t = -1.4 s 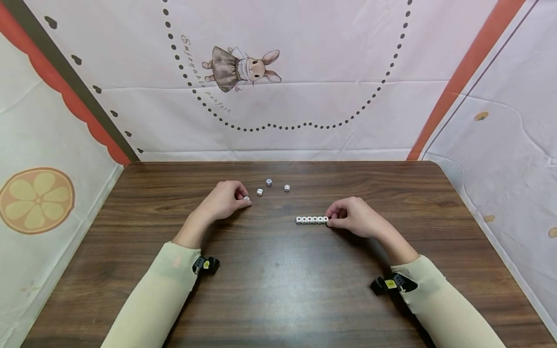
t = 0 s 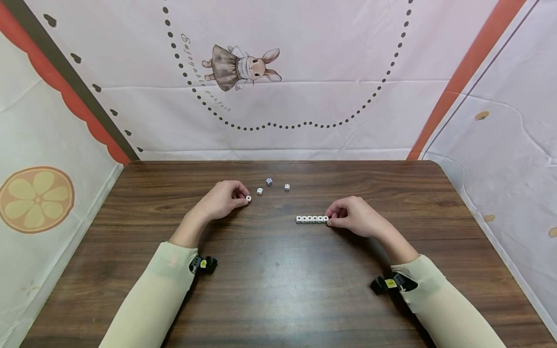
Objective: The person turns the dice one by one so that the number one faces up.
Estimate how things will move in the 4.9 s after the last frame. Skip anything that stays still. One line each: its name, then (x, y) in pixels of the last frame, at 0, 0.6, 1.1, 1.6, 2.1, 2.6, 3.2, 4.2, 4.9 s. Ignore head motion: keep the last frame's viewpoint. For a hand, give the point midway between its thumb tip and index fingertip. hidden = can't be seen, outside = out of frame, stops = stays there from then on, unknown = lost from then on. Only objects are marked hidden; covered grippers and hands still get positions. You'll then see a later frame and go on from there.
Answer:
small white die: (249, 198) (248, 199) (248, 200) (253, 203) (262, 207) (276, 211) (289, 217) (294, 219) (293, 219)
left hand: (244, 200) (243, 201) (243, 201) (248, 205) (258, 209) (271, 214) (284, 219) (289, 221) (268, 202)

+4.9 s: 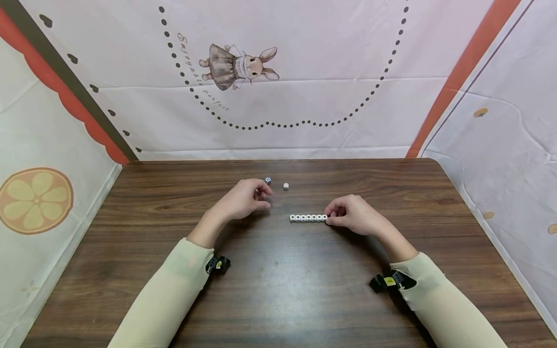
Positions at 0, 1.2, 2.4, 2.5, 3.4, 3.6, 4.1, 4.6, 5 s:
small white die: hidden (260, 190) (248, 191) stops
left hand: (267, 201) (259, 192) (244, 191) (243, 192) (248, 193) (248, 192) (245, 189) stops

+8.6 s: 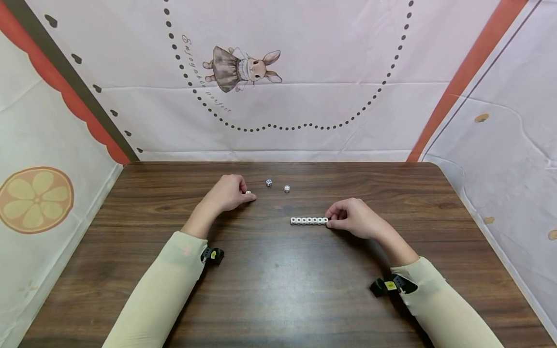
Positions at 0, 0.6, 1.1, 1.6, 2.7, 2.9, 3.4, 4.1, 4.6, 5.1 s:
small white die: (248, 192) (249, 193) (251, 190) (251, 193) (250, 195) (250, 195) (254, 201) (269, 212) (282, 217) (287, 219)
left hand: (246, 196) (247, 194) (248, 191) (247, 195) (246, 197) (246, 197) (249, 203) (265, 215) (277, 221) (281, 221)

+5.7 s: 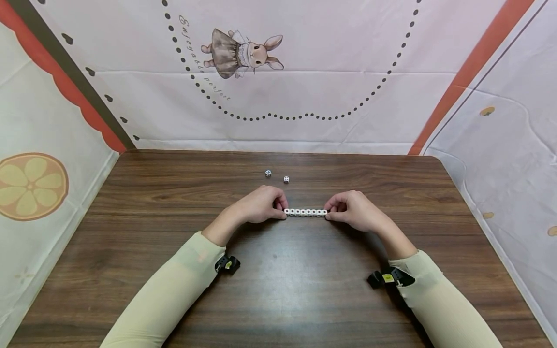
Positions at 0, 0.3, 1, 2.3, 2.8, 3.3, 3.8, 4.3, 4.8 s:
small white die: (268, 174) (268, 174) hidden (268, 173) (264, 173) (257, 175) stops
left hand: (282, 214) (282, 214) (268, 187) (267, 175) (263, 174) (254, 175) stops

